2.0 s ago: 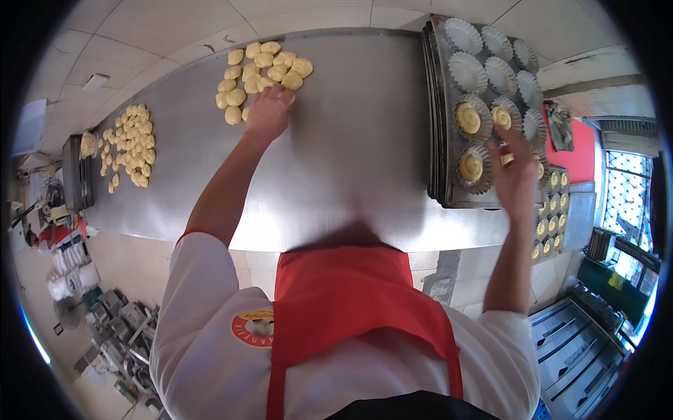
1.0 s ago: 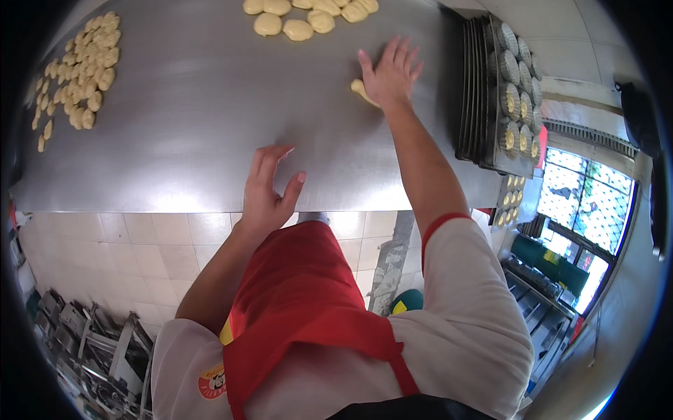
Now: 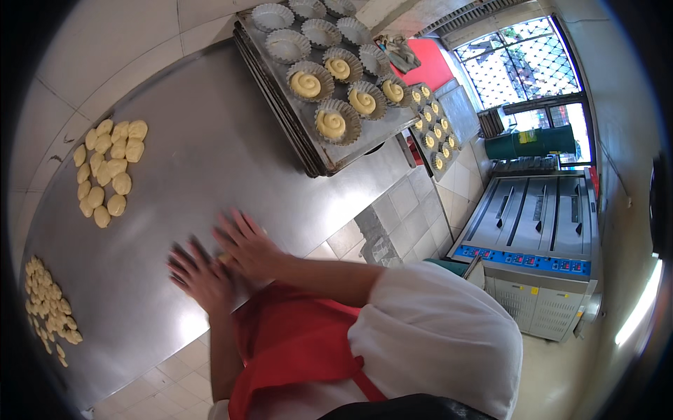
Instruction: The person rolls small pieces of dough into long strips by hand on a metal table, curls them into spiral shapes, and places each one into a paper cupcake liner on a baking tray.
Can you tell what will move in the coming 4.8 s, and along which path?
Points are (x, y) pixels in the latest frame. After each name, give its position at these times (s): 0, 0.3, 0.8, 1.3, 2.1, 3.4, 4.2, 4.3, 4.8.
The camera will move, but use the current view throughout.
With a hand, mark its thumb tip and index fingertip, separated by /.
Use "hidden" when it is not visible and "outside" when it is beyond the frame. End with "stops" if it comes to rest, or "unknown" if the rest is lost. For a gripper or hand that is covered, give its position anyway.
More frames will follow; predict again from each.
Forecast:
yellow dough piece: (225, 258) (201, 239) (188, 216) (226, 248) (266, 291) (368, 62) stops
yellow dough piece: hidden hidden hidden hidden hidden (123, 131) (230, 275) (207, 249) (228, 280)
left hand: (213, 257)/(187, 242) (192, 242)/(173, 218) (147, 207)/(121, 191) (190, 296)/(183, 284) (240, 322)/(242, 299) (135, 143)/(137, 125) (189, 303)/(170, 291) (180, 308)/(163, 296) (248, 268)/(220, 244)
right hand: (226, 262)/(216, 230) (202, 234)/(189, 200) (185, 178)/(187, 141) (275, 245)/(267, 241) (258, 312)/(254, 295) (375, 113)/(373, 108) (219, 304)/(213, 269) (186, 252)/(190, 207) (231, 290)/(223, 258)

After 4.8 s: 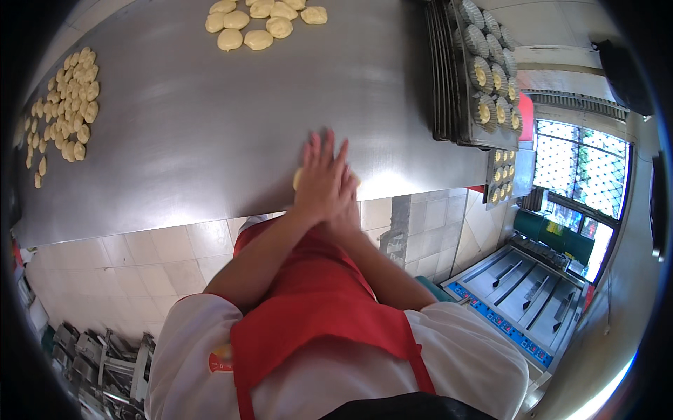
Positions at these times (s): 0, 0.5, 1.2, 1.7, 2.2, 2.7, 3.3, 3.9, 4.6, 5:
yellow dough piece: (316, 178) (334, 181) (329, 171) (366, 224) (375, 216) (488, 48) (479, 43) stops
yellow dough piece: (314, 15) (314, 15) (314, 15) (314, 15) (314, 15) (314, 15) (407, 82) (333, 152) (336, 132) (347, 170)
left hand: (354, 177)/(343, 140) (324, 211)/(324, 181) (264, 186)/(274, 173) (342, 245)/(341, 231) (364, 207)/(373, 205) (374, 39)/(375, 11) (403, 81)/(395, 74) (283, 193)/(268, 171) (357, 91)/(336, 58) (334, 182)/(328, 151)
right hand: (311, 190)/(326, 156) (344, 213)/(346, 181) (387, 176)/(384, 162) (433, 243)/(435, 229) (401, 215)/(390, 200) (497, 49)/(494, 43) (414, 96)/(426, 77) (305, 151)/(332, 113) (343, 97)/(365, 68) (354, 189)/(361, 157)

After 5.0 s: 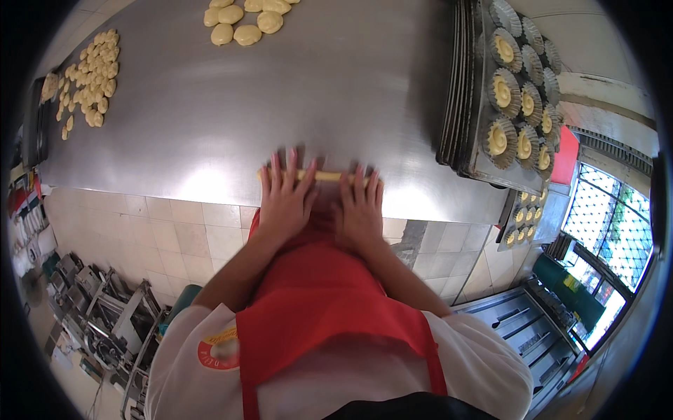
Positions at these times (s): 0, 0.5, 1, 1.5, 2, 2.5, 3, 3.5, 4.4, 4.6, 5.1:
yellow dough piece: (326, 176) (320, 156) (276, 259) (311, 256) (484, 113) (527, 64) (533, 65) stops
yellow dough piece: (270, 22) (270, 22) (270, 22) (270, 22) (270, 22) (260, 25) (320, 157) (338, 106) (312, 179) (317, 123) (320, 156)
left hand: (313, 186)/(310, 153) (300, 181)/(295, 143) (289, 193)/(284, 182) (309, 243)/(317, 233) (464, 97)/(457, 68) (252, 41)/(263, 26) (308, 154)/(315, 127) (246, 156)/(239, 131) (349, 183)/(346, 145) (343, 91)/(328, 54) (310, 144)/(303, 108)
right hand: (335, 197)/(348, 165) (346, 173)/(350, 144) (293, 285)/(282, 278) (327, 253)/(333, 236) (497, 121)/(494, 106) (535, 63)/(541, 60) (310, 168)/(324, 136) (340, 70)/(391, 51) (318, 179)/(337, 150) (344, 99)/(373, 72) (330, 168)/(353, 135)

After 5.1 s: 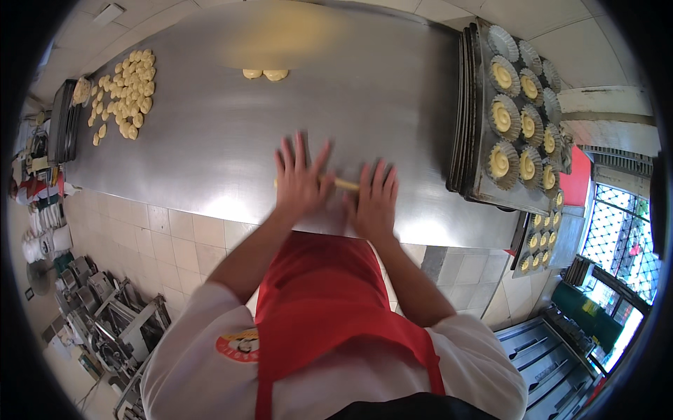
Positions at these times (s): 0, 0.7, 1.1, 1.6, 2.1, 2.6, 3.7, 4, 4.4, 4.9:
yellow dough piece: (339, 184) (325, 195) (311, 236) (337, 243) (522, 117) (545, 103) stops
yellow dough piece: (276, 73) (276, 73) (276, 73) (276, 73) (276, 73) (262, 67) (345, 149) (339, 175) (347, 193) (347, 176)
left hand: (330, 173)/(323, 141) (272, 211)/(279, 190) (309, 254)/(302, 242) (319, 235)/(331, 232) (431, 83)/(426, 65) (262, 85)/(270, 73) (303, 202)/(300, 175) (350, 246)/(360, 211) (367, 215)/(368, 183) (335, 192)/(337, 158)
right hand: (348, 196)/(369, 166) (375, 219)/(377, 201) (316, 266)/(305, 258) (352, 249)/(358, 237) (539, 128)/(538, 119) (556, 103)/(559, 101) (339, 148)/(377, 126) (336, 163)/(355, 131) (334, 223)/(345, 193) (353, 188)/(361, 159)

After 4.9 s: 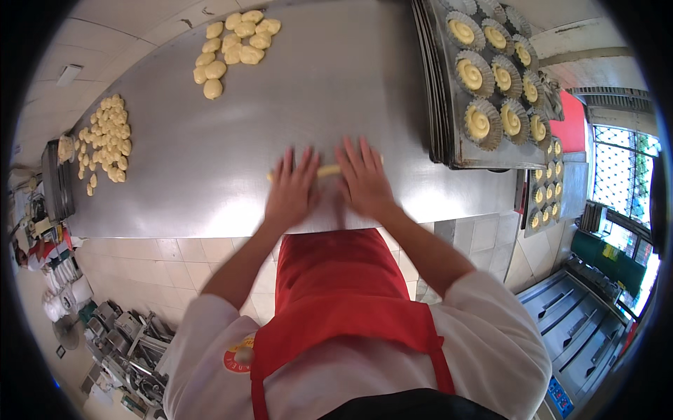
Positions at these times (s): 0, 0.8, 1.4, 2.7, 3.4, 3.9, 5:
yellow dough piece: (328, 170) (317, 186) (293, 259) outside outside stops
yellow dough piece: (212, 89) (212, 89) (212, 89) (212, 89) (322, 163) (313, 143) (326, 197)
left hand: (321, 189)/(315, 155) (278, 206)/(278, 185) (284, 207)/(279, 207) (261, 65)/(232, 51) (300, 169)/(304, 159) (261, 203)/(252, 181) (313, 211)/(304, 182)
right hand: (338, 181)/(339, 150) (369, 194)/(364, 170) (309, 269)/(302, 263) outside (309, 172)/(311, 158) (299, 123)/(330, 85) (337, 215)/(343, 182)

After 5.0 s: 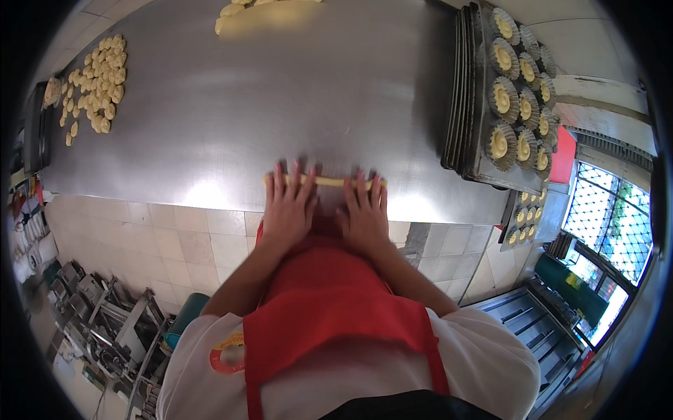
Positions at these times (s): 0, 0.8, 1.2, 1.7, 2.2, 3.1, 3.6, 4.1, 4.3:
yellow dough piece: (328, 182) (327, 169) (321, 251) (353, 239) (534, 70) (531, 45) stops
yellow dough piece: hidden hidden hidden hidden hidden (369, 126) (329, 151) (334, 181) (344, 123)
left hand: (315, 195)/(311, 162) (266, 179)/(273, 168) (322, 256)/(317, 241) (342, 230)/(353, 209) (449, 45)/(438, 19) (348, 110)/(349, 87) (256, 179)/(248, 155) (361, 197)/(356, 158) (350, 95)/(339, 60)
right hand: (338, 202)/(351, 169) (388, 189)/(387, 177) (380, 267)/(373, 253) (380, 235)/(375, 216) (540, 75)/(536, 67) (361, 131)/(384, 97) (313, 144)/(342, 111) (315, 190)/(334, 159) (358, 85)/(378, 60)

